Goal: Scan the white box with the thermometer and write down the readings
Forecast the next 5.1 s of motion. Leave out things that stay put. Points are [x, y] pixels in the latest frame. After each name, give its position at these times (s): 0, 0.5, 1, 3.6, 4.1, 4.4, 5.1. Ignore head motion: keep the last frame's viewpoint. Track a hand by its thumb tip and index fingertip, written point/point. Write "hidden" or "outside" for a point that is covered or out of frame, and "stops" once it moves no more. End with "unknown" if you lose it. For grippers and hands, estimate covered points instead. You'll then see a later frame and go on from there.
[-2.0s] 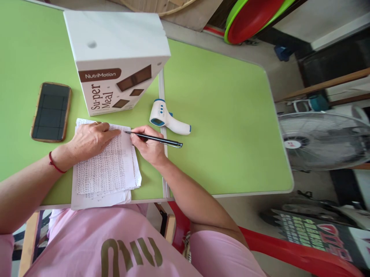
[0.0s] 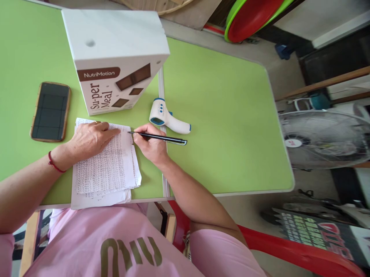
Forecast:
white Super Meal box: [115, 62] [115, 62] [115, 62] hidden [122, 90] stops
white and blue infrared thermometer: [166, 118] [166, 118] [166, 118] [159, 117] [150, 142] [137, 144] [137, 149]
black pen: [157, 137] [156, 137] [160, 137] [108, 161] stops
right hand: [135, 134]/[135, 135] [134, 133]/[134, 135] [137, 132]/[137, 133] [156, 130]/[162, 116] [140, 160]/[142, 154] [130, 159]/[132, 155] [128, 159]/[126, 151]

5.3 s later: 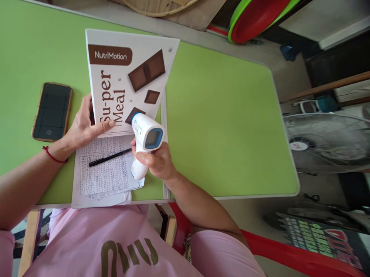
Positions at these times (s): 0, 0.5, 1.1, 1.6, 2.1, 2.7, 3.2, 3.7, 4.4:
white Super Meal box: [128, 82] [127, 82] [127, 82] [127, 81] [127, 81] [127, 82] [133, 74] [131, 61] [130, 60]
white and blue infrared thermometer: [145, 142] [145, 141] [145, 140] [145, 139] [145, 140] [168, 114] [164, 112] [160, 108] [163, 108]
left hand: [115, 128]/[105, 97] [115, 127]/[105, 96] [115, 127]/[106, 96] [117, 125]/[106, 96] [117, 126]/[107, 97] [116, 126]/[105, 94] [115, 125]/[103, 86] [111, 110]/[90, 71] [108, 108]/[90, 77]
right hand: [133, 155]/[132, 149] [133, 154]/[132, 148] [133, 155]/[137, 153] [134, 155]/[139, 153] [134, 154]/[139, 152] [157, 125]/[164, 127] [154, 115]/[162, 108] [153, 117]/[162, 108] [137, 145]/[134, 141]

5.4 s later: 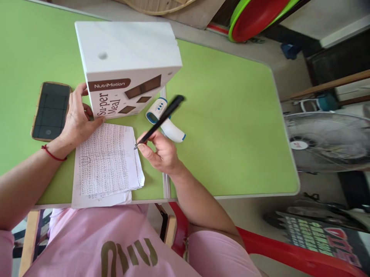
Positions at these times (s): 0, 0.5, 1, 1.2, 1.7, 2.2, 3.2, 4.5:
black pen: [160, 122] [170, 136] [160, 138] [159, 138] [156, 139] [158, 138] [158, 139] [162, 138]
left hand: [110, 120]/[91, 90] [114, 126]/[92, 90] [115, 132]/[93, 91] stops
right hand: [138, 146]/[139, 146] [139, 135]/[139, 133] [135, 133]/[136, 137] [134, 134]/[135, 137] [132, 135]/[134, 138] [134, 134]/[135, 137] [134, 134]/[137, 137] [137, 133]/[139, 137]

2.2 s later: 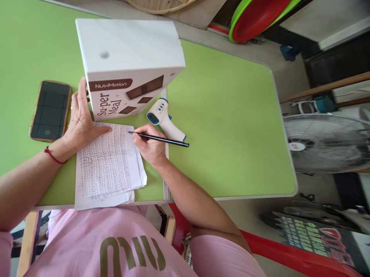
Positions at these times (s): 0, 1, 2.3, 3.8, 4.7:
white Super Meal box: [129, 70] [129, 70] [129, 70] [130, 72] [129, 93]
black pen: [158, 138] [159, 139] [163, 139] [113, 155] [114, 154]
left hand: [116, 132]/[91, 84] [114, 132]/[93, 86] [115, 132]/[94, 88] [113, 118]/[95, 86] [114, 132]/[100, 107]
right hand: [134, 134]/[136, 138] [134, 134]/[137, 138] [138, 134]/[140, 138] [136, 142]/[129, 144] [155, 133]/[163, 119]

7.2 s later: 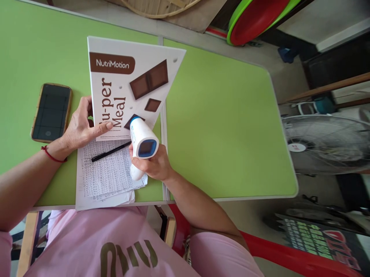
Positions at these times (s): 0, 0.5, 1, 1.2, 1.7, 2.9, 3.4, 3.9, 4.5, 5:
white Super Meal box: [130, 88] [130, 88] [129, 87] [129, 87] [130, 88] [128, 88] [127, 87] [128, 86] [123, 76] [120, 64]
white and blue infrared thermometer: [142, 144] [143, 144] [144, 144] [144, 144] [146, 143] [141, 143] [141, 143] [162, 130] [168, 130] [158, 115]
right hand: [130, 159]/[136, 159] [130, 160]/[136, 159] [132, 160]/[139, 159] [131, 160]/[138, 158] [132, 159]/[136, 155] [130, 159]/[136, 157] [131, 158]/[137, 155] [146, 145]/[151, 146] [148, 146]/[156, 146] [150, 129]/[157, 119]

